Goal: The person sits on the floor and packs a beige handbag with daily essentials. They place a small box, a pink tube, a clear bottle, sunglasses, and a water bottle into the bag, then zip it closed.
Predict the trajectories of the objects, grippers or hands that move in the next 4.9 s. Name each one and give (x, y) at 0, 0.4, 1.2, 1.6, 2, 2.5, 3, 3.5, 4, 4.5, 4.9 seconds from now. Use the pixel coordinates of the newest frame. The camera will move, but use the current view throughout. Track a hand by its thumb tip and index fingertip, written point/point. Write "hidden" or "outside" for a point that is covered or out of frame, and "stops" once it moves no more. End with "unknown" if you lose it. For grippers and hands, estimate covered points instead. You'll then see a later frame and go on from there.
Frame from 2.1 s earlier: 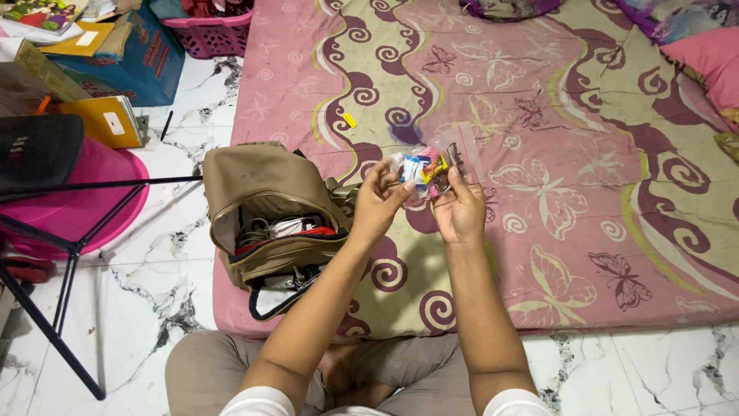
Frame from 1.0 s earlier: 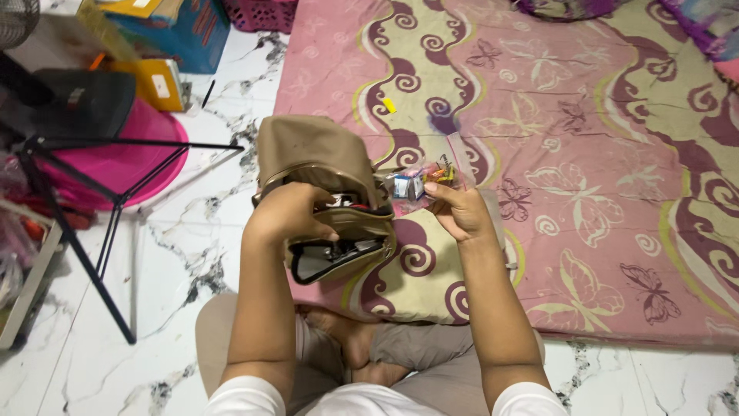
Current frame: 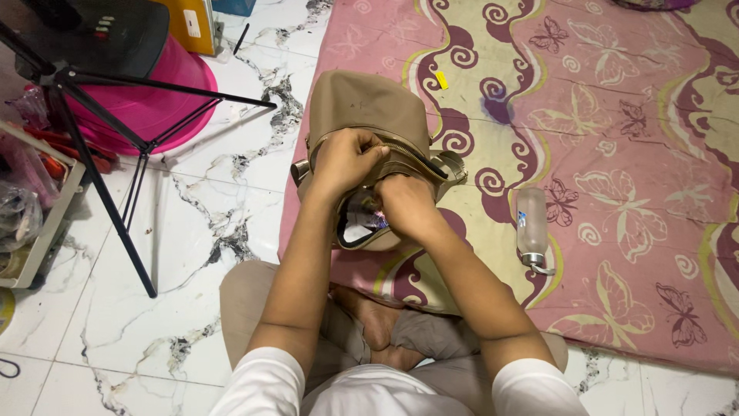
beige backpack-style handbag: (369, 156) (367, 162) (382, 165) (387, 159) (385, 155) (378, 154) (378, 154) (379, 155) (380, 158) stops
clear plastic pouch of colorful small items: (376, 216) (364, 225) (388, 223) hidden hidden hidden hidden hidden hidden hidden hidden
left hand: (386, 152)/(377, 149) (385, 148)/(378, 145) (399, 166)/(398, 151) (436, 202)/(426, 189) (416, 177)/(404, 169) (417, 178)/(404, 167) (416, 181)/(405, 170) (422, 188)/(409, 179) (425, 197)/(423, 187) (434, 202)/(429, 184) (435, 201)/(432, 190)
right hand: (386, 200)/(383, 199) (375, 230)/(365, 218) (421, 241)/(415, 227) (431, 191)/(433, 183) (443, 195)/(444, 189) (437, 205)/(437, 200) (445, 195)/(442, 196) (448, 188)/(445, 192) (450, 186)/(445, 190) (443, 185)/(441, 193) (452, 177)/(437, 186)

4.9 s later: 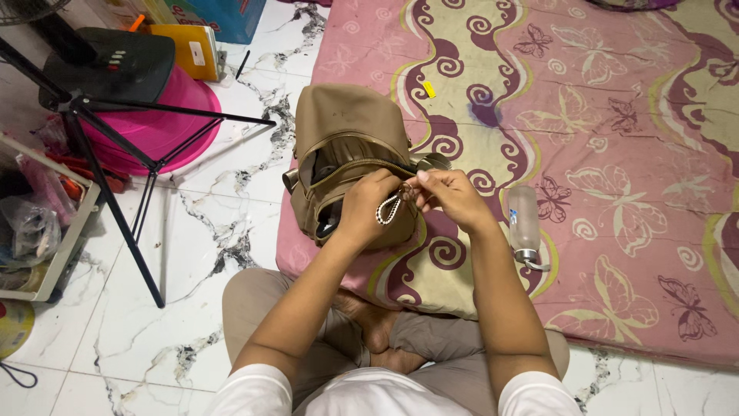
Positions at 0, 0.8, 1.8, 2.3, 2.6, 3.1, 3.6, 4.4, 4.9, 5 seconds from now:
beige backpack-style handbag: (353, 165) (351, 163) (347, 164) (345, 163) (350, 163) (352, 165) (351, 168) (379, 173) (456, 181) (456, 180)
left hand: (404, 199)/(400, 189) (381, 177)/(373, 174) (332, 180)/(322, 185) (324, 183)/(315, 191) (316, 191)/(311, 196) (314, 205)/(308, 217) (308, 194)/(276, 168) (334, 160)/(331, 159) (418, 161)/(414, 160) (422, 162)/(417, 159)
right hand: (422, 178)/(410, 187) (407, 194)/(406, 182) (341, 197)/(338, 184) (341, 192)/(344, 186) (346, 191)/(349, 185) (349, 193)/(352, 187) (372, 184)/(375, 179) (429, 156)/(433, 154) (513, 169)/(510, 168) (510, 172)/(508, 173)

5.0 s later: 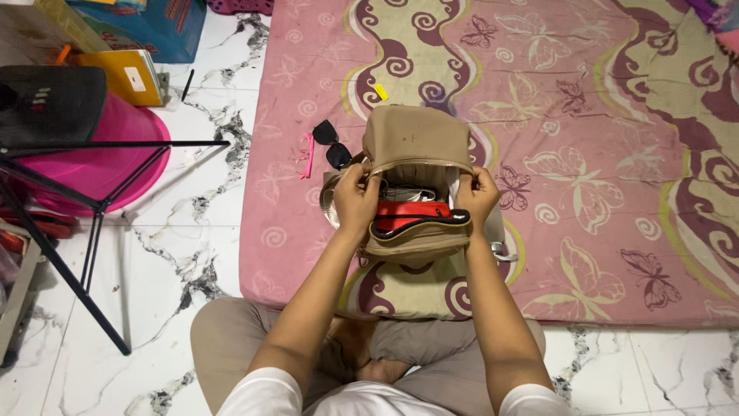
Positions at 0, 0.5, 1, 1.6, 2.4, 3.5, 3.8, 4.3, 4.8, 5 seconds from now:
beige backpack-style handbag: (416, 185) (419, 187) (431, 195) stops
pink-framed eyeglasses: (306, 155) (306, 155) (306, 155) (321, 165) (305, 154) (438, 166) (439, 172) (440, 177) (437, 188) (430, 196)
left hand: (377, 173)/(372, 170) (374, 189)/(388, 173) (308, 163)/(307, 157) (310, 191)/(305, 179) (266, 153)/(272, 145) (391, 160)/(398, 151) (395, 166)/(400, 158) (399, 169)/(403, 163) (406, 188)/(408, 177) (402, 196)/(402, 185)
right hand: (467, 171)/(466, 171) (465, 168)/(470, 161) (373, 188)/(375, 178) (319, 175)/(331, 166) (340, 155)/(340, 152) (488, 154)/(477, 148) (485, 161)/(475, 157) (483, 169)/(475, 164) (469, 187)/(466, 182) (460, 202)/(456, 196)

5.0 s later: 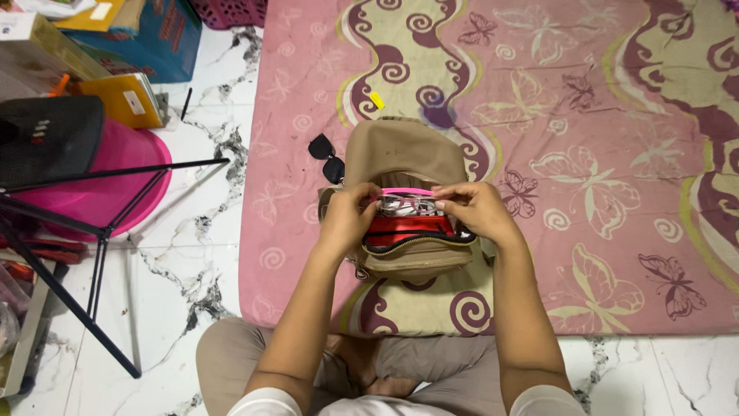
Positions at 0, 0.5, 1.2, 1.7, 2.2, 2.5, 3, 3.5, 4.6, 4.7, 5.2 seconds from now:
black sunglasses: (328, 158) (328, 158) (328, 158) (328, 158) (338, 169) (326, 169) (294, 168) (375, 171) (424, 163) (418, 146) (416, 142)
left hand: (379, 203)/(379, 192) (372, 218)/(374, 217) (369, 213)/(377, 176) (292, 174)/(292, 167) (314, 196)/(308, 186) (309, 194)/(303, 183) (245, 170)/(255, 150) (308, 162)/(316, 135) (360, 154)/(375, 150) (355, 146)/(370, 147) (361, 153)/(363, 134)
right hand: (441, 205)/(437, 199) (429, 212)/(424, 206) (432, 201)/(433, 189) (332, 200)/(331, 184) (340, 190)/(367, 167) (333, 187)/(341, 178) (332, 183)/(329, 178) (420, 165)/(413, 157) (474, 157)/(469, 148) (476, 148)/(465, 141) (473, 149)/(464, 138)

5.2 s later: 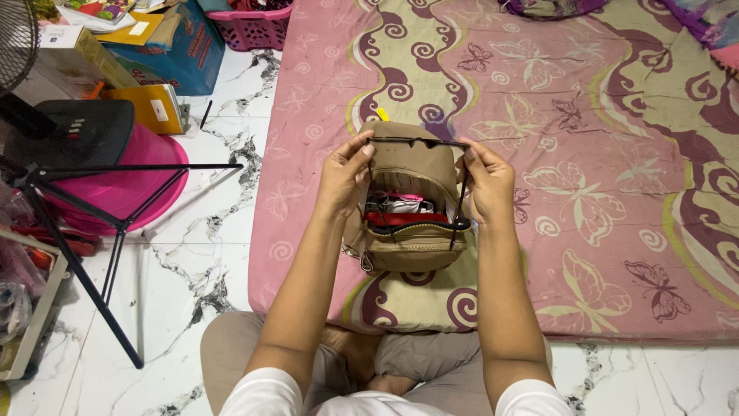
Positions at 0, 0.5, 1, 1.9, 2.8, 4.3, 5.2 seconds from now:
black sunglasses: (418, 143) (426, 167) (415, 170) (419, 178) (396, 194) (390, 206) (401, 210)
left hand: (369, 149)/(371, 133) (362, 158)/(365, 137) (377, 164)/(364, 128) (389, 179)/(382, 153) (365, 195)/(366, 159) (360, 178)/(356, 175) (362, 181)/(354, 180)
right hand: (469, 151)/(461, 142) (502, 165)/(495, 144) (463, 178)/(474, 161) (455, 180)/(465, 152) (414, 201)/(411, 185) (410, 215)/(406, 200) (437, 198)/(427, 172)

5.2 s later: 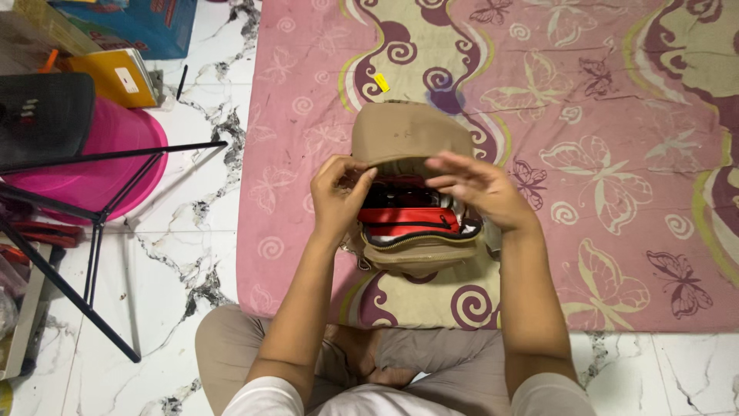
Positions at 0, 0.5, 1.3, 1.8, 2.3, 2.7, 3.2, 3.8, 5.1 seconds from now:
left hand: (372, 171)/(362, 170) (372, 189)/(369, 199) (364, 219)/(363, 208) (364, 225)/(360, 206) (367, 232)/(370, 197) (372, 217)/(370, 203) (373, 210)/(369, 202) (364, 199)/(359, 199) (350, 176)/(348, 187)
right hand: (458, 190)/(447, 159) (485, 185)/(484, 178) (471, 207)/(479, 206) (486, 209)/(499, 221) (485, 219)/(492, 224) (491, 217)/(493, 220) (487, 212)/(489, 212) (492, 196)/(498, 209) (496, 184)/(497, 198)

